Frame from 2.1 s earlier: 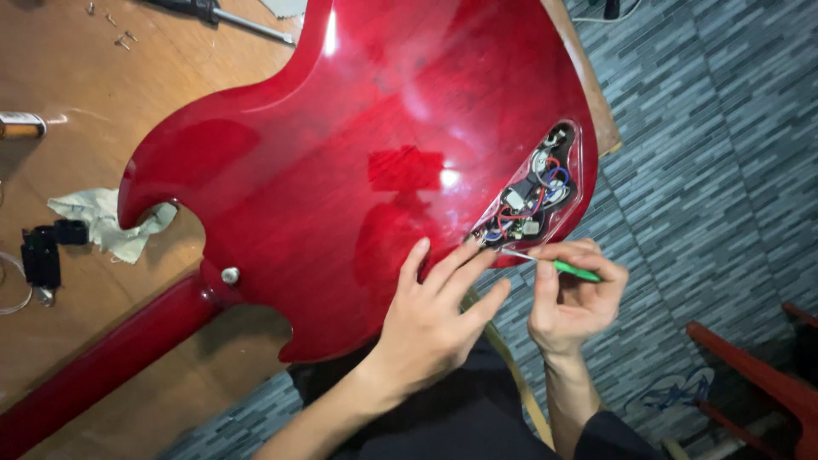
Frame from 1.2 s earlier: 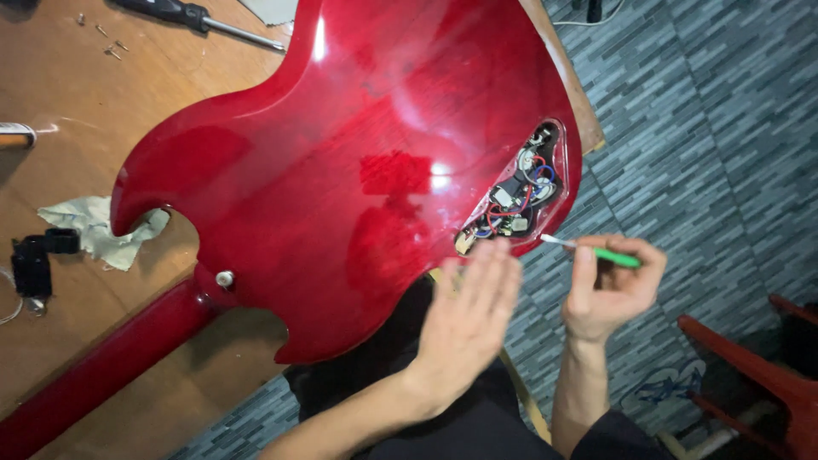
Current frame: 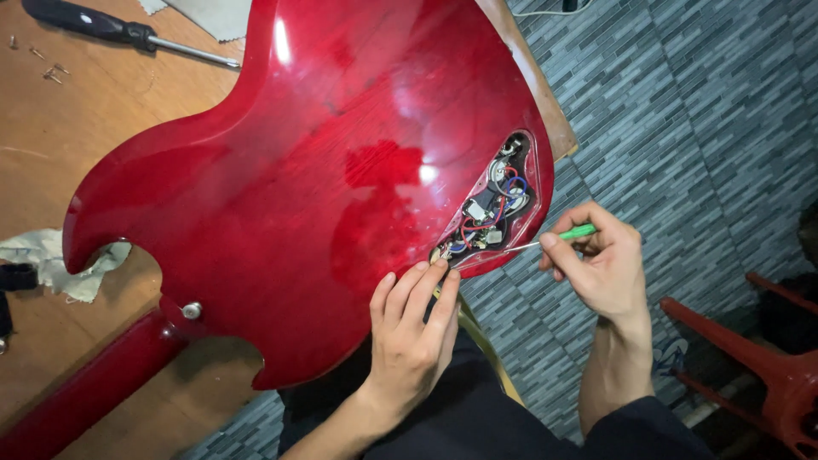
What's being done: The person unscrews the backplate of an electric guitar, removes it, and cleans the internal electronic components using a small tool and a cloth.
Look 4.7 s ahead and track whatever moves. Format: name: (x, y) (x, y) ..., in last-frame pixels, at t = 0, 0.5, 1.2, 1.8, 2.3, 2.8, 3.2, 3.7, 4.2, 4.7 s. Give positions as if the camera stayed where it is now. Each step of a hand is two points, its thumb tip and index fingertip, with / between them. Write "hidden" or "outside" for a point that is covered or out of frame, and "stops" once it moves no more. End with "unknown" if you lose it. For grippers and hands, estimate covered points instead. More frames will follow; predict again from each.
small green-handled screwdriver: (553, 239) (552, 240) (512, 253) (589, 233) (565, 253) (506, 290) (499, 289) (564, 245) (587, 214) (583, 209)
left hand: (452, 296)/(455, 276) (440, 306)/(445, 285) (448, 289)/(450, 268) (480, 282)/(497, 251) (467, 274)/(481, 267) (472, 282)/(483, 265) (462, 285)/(485, 271) (457, 285)/(482, 265) stops
right hand: (540, 235)/(551, 238) (536, 238)/(551, 247) (503, 252)/(514, 257) (583, 226)/(594, 224) (551, 239)/(566, 242) (490, 288)/(502, 278) (487, 285)/(497, 273) (563, 236)/(556, 233) (578, 202)/(571, 206) (566, 206)/(560, 212)

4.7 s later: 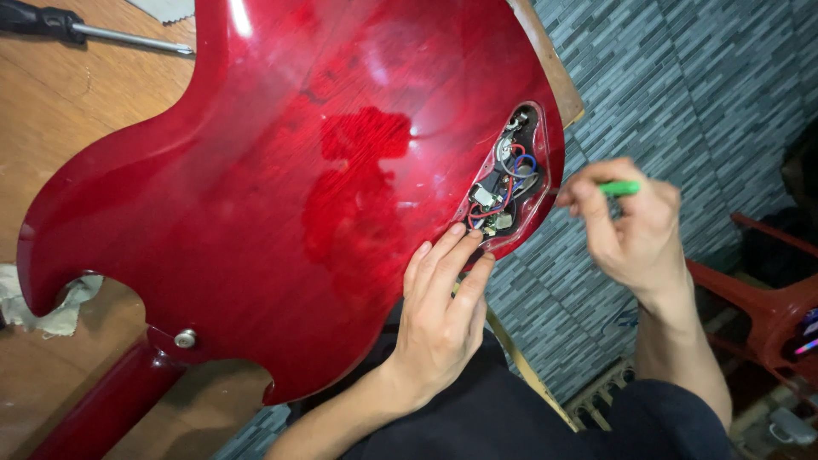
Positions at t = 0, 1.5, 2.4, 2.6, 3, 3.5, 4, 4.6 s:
small green-handled screwdriver: (596, 189) (553, 210) (565, 233) (567, 226) (613, 178) (588, 203) (581, 217) (562, 225)
left hand: (466, 278)/(491, 259) (469, 272)/(488, 251) (465, 277)/(476, 261) (472, 276)/(485, 256) (482, 260)/(509, 237) (479, 260)/(508, 233) (479, 259)/(509, 231) (486, 261)/(511, 233)
right hand: (577, 188)/(569, 193) (538, 210)/(536, 218) (543, 232)/(536, 236) (550, 224)/(543, 235) (593, 164)/(592, 173) (574, 193)/(576, 187) (566, 208)/(567, 202) (553, 224)/(558, 212)

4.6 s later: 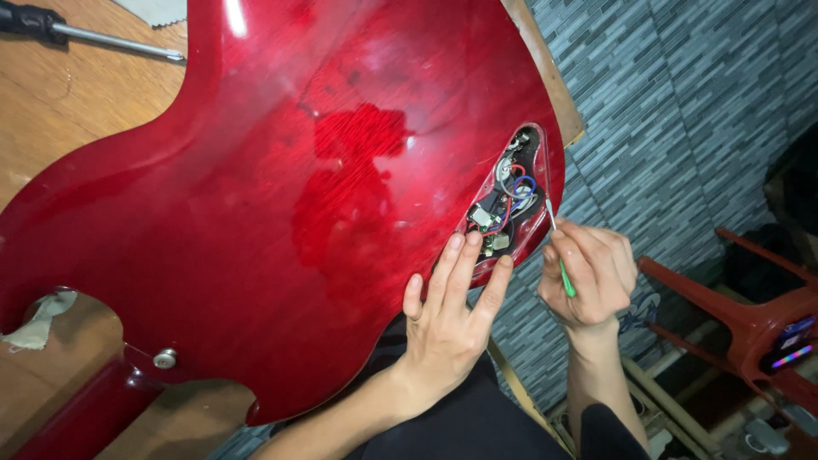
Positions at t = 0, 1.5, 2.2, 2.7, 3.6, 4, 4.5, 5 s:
small green-handled screwdriver: (559, 249) (484, 310) (11, 87) (88, 115) (79, 107) stops
grey cleaning cloth: (153, 10) (153, 10) (24, 2) (321, 134) (544, 232) (543, 232) (515, 257) (556, 137)
left hand: (480, 283)/(506, 255) (459, 320)/(458, 286) (1, 136)/outside (60, 123)/(30, 123) (403, 293)/(427, 249) (400, 294)/(426, 251) (409, 294)/(427, 252) (409, 292)/(425, 254)
right hand: (549, 248)/(555, 235) (462, 321)/(468, 300) (156, 23)/(198, 34) unknown

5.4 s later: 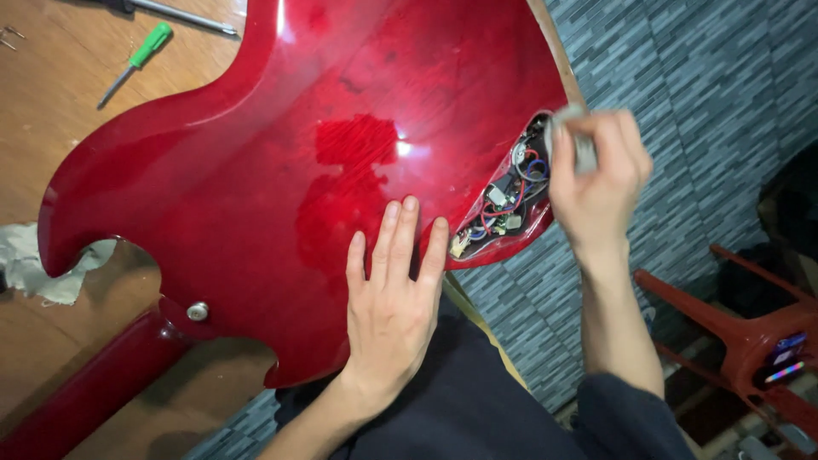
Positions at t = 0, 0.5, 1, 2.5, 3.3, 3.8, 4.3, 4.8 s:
grey cleaning cloth: (571, 135) (568, 131) (553, 116) (517, 127) (372, 222) (339, 319) (427, 331) (432, 320)
small spray bottle with white top: outside outside outside outside outside (155, 442) (328, 415) (380, 344)
clear plastic bottle cap: outside outside outside outside outside outside (277, 445) hidden
left hand: (421, 259)/(440, 225) (425, 259)/(440, 224) (434, 261)/(441, 224) (440, 315)/(437, 288) outside outside/(122, 423) outside/(322, 440) outside
right hand: (565, 135)/(565, 144) (565, 127)/(566, 133) (549, 120)/(545, 118) (490, 159)/(482, 154) (339, 244)/(340, 234) (297, 363)/(309, 301) (352, 433)/(369, 379) (384, 375)/(403, 355)

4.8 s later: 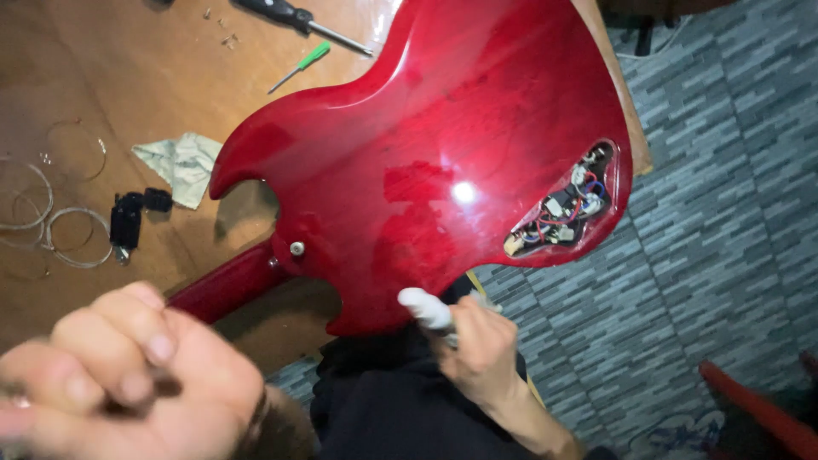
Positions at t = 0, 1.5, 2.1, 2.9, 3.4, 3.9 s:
grey cleaning cloth: (481, 304) (507, 331) (508, 316) (458, 349) (577, 247) (580, 189)
small spray bottle with white top: (432, 314) (451, 328) (462, 302) (414, 319) (386, 328) (382, 300)
clear plastic bottle cap: hidden (432, 301) (419, 307) (415, 291) (384, 295) (376, 270)
left hand: (179, 320)/(142, 324) (469, 350)/(437, 310) (447, 331)/(433, 310) (435, 312)/(427, 308) (374, 340)/(399, 309) (363, 303)/(392, 285)
right hand: (433, 333)/(451, 327) (486, 323)/(495, 312) (466, 311)/(490, 291) (446, 324)/(434, 305) (580, 228)/(576, 217) (573, 177)/(571, 171)

